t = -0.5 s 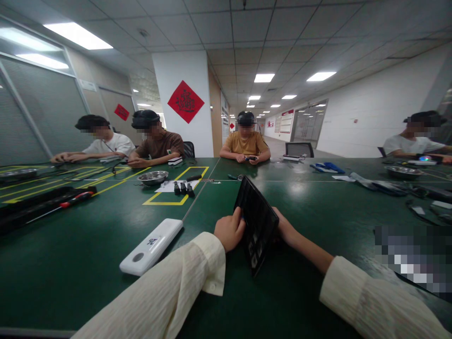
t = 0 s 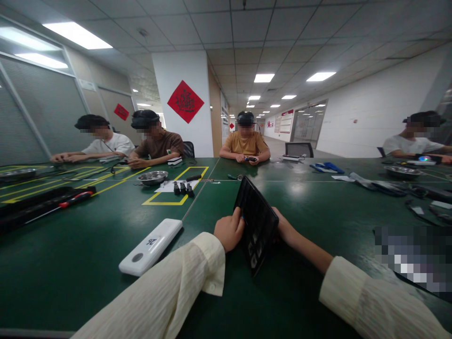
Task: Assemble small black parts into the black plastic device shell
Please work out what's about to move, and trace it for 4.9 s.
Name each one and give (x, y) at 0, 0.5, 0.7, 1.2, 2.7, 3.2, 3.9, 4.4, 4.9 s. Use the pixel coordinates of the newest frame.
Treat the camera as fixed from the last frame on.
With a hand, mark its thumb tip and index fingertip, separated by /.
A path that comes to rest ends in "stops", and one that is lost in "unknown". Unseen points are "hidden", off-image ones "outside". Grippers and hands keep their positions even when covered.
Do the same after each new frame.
glossy black plastic shell: (257, 224) (257, 224) (257, 224) (252, 224) (247, 228) (245, 233) (241, 231) (233, 235) (240, 230)
small black bracket with attached plastic bag: hidden hidden hidden (270, 216) (261, 211) (261, 206) (256, 206) (247, 209) (247, 209)
right hand: (265, 214)/(263, 211) (265, 213)/(263, 211) (265, 213)/(263, 211) (262, 220)/(263, 207) (263, 217)/(268, 195) (261, 215)/(261, 198) (255, 215)/(257, 198) (243, 264)/(237, 242) (243, 271)/(217, 263)

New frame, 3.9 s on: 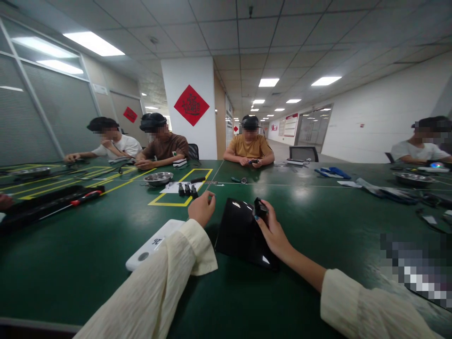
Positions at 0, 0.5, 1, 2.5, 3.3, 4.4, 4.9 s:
glossy black plastic shell: (244, 234) (235, 237) (242, 232) (255, 232) (308, 214) (350, 214) (351, 215)
small black bracket with attached plastic bag: (260, 209) (251, 211) (251, 211) (251, 211) (309, 200) (353, 199) (354, 199)
left hand: (213, 197)/(212, 198) (221, 201)/(221, 202) (224, 203)/(223, 206) (232, 209)/(230, 213) (234, 209)/(232, 213) stops
right hand: (259, 217)/(261, 201) (246, 267)/(240, 244) (246, 274)/(220, 264) (227, 263)/(226, 250) (285, 217)/(285, 208) (331, 217)/(328, 212) (329, 217)/(328, 211)

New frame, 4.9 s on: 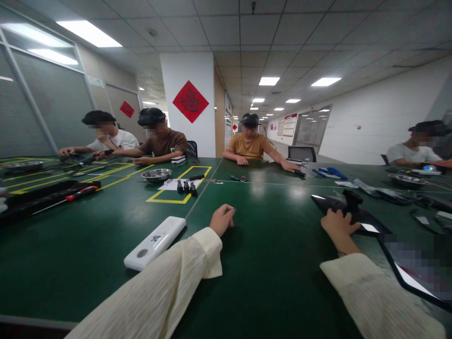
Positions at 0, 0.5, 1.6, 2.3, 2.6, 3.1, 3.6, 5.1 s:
small black bracket with attached plastic bag: (352, 200) (352, 199) (352, 199) (329, 193) (320, 190) (305, 186) (230, 221) (231, 222)
left hand: (235, 209)/(234, 213) (233, 209)/(232, 212) (231, 210)/(231, 213) (235, 212)/(234, 215) (235, 211)/(234, 216) (232, 207)/(231, 208) (212, 201)/(211, 201) (221, 202)/(224, 206)
right hand: (327, 217)/(327, 211) (327, 216)/(327, 211) (326, 202)/(334, 192) unknown

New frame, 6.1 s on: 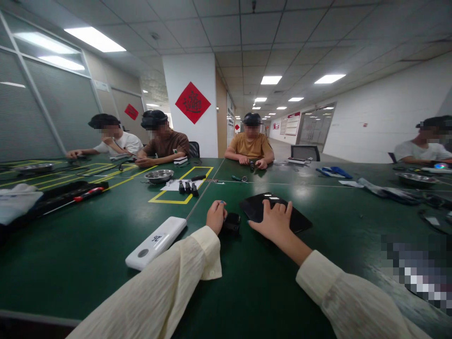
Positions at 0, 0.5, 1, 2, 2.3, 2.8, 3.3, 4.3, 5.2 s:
glossy black plastic shell: (275, 212) (264, 232) stops
right hand: (249, 222)/(266, 204) (268, 196)/(269, 203) (336, 209)/(340, 202) (316, 200)/(313, 192) (281, 212)/(275, 201) (279, 205)/(273, 194) (239, 239)/(230, 224) (246, 235)/(228, 225) (242, 233)/(232, 223)

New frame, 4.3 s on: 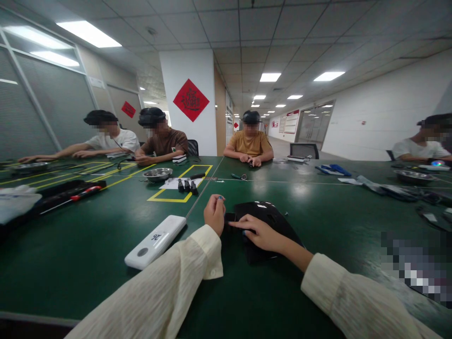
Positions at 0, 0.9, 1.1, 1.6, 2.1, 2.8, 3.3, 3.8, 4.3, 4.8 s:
small black bracket with attached plastic bag: (232, 220) (232, 221) (233, 218) (243, 207) (252, 203) (250, 204) stops
left hand: (221, 199)/(224, 202) (216, 199)/(219, 199) (207, 196)/(213, 196) (224, 197)/(234, 205) (246, 213)/(241, 207) (238, 206)/(238, 212) (241, 212)/(237, 205) (246, 211)/(248, 212) (250, 217)/(250, 210) (249, 216)/(248, 210)
right hand: (247, 233)/(229, 223) (242, 231)/(233, 221) (243, 223)/(237, 211) (253, 207)/(250, 206) (261, 200)/(262, 205) (260, 202)/(260, 205) (258, 204)/(257, 205) (258, 203)/(256, 203) (255, 208)/(250, 207) (252, 212)/(250, 205)

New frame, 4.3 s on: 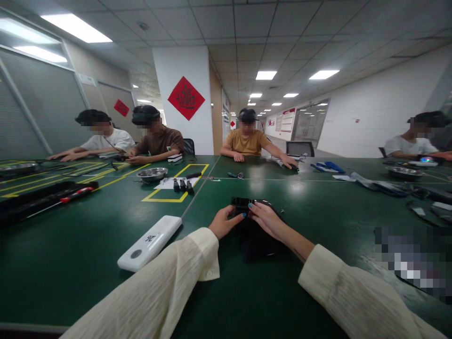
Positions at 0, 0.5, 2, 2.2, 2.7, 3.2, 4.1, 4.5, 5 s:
small black bracket with attached plastic bag: (242, 206) (244, 205) (262, 203) stops
left hand: (246, 215)/(246, 209) (245, 215)/(244, 209) (232, 210)/(234, 208) (232, 210)/(235, 208) (233, 211)/(235, 208) (234, 212)/(237, 209) (240, 213)/(242, 210) (244, 216)/(245, 210) (246, 216)/(247, 213)
right hand: (250, 207)/(245, 205) (247, 210)/(246, 204) (262, 204)/(265, 203) (265, 202)/(265, 197) (287, 199)/(288, 198) (283, 210)/(278, 207) (256, 206)/(250, 203) (250, 213)/(247, 208) (246, 211)/(248, 208)

